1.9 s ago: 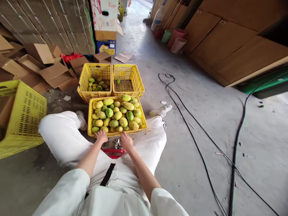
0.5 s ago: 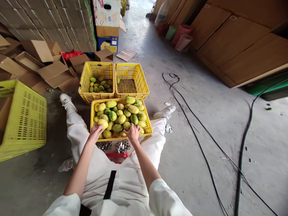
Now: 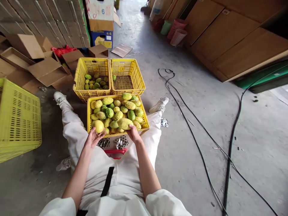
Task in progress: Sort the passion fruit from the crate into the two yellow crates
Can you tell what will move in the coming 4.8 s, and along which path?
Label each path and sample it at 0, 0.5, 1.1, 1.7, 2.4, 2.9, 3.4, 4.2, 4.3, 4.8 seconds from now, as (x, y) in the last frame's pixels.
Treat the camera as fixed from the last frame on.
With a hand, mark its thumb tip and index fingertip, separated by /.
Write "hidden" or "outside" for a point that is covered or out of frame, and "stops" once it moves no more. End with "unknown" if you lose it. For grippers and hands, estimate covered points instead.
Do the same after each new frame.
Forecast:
small round yellow passion fruit: (98, 126) (101, 126) (101, 126) stops

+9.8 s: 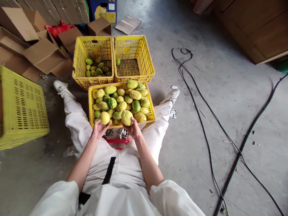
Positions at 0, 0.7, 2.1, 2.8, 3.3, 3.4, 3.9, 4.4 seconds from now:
right hand: (131, 117)/(128, 116) (129, 119)/(128, 115) (129, 119)/(130, 113) (127, 121)/(130, 114) (125, 120)/(129, 115) (125, 121)/(128, 115) (123, 121)/(126, 116) (125, 119)/(129, 116)

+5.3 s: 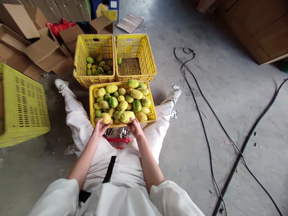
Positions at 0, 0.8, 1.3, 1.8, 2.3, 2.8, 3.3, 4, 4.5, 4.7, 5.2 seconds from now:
left hand: (103, 118)/(105, 115) (103, 118)/(105, 114) (101, 116)/(106, 113) (110, 120)/(108, 114) (108, 119)/(109, 116) (108, 119)/(107, 115) (108, 119)/(109, 116) (105, 117)/(106, 116) stops

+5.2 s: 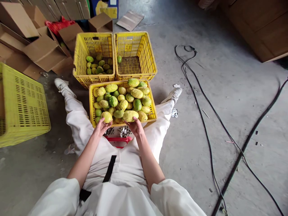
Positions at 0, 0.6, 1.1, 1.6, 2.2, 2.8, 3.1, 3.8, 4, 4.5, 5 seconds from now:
large bumpy oblong yellow passion fruit: (130, 116) (129, 115) (129, 115) (132, 116) (130, 114) (127, 117) (125, 117) (123, 118) (125, 117) (124, 117) (122, 118)
right hand: (133, 117)/(133, 114) (133, 116)/(131, 114) (133, 115)/(131, 115) (138, 113)/(131, 113) (135, 115)/(131, 114) (131, 118)/(131, 113) (127, 120)/(128, 113) (126, 121)/(127, 114) (129, 118)/(128, 112) (127, 120)/(129, 113) (125, 121)/(128, 117)

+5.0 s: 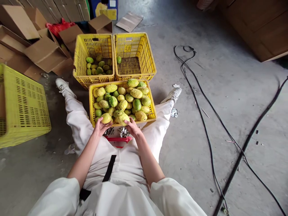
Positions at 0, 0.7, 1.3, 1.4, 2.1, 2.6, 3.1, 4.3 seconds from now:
small round yellow passion fruit: (106, 118) (107, 118) (104, 117) (105, 117) (101, 114) (102, 113) (107, 114) (104, 120)

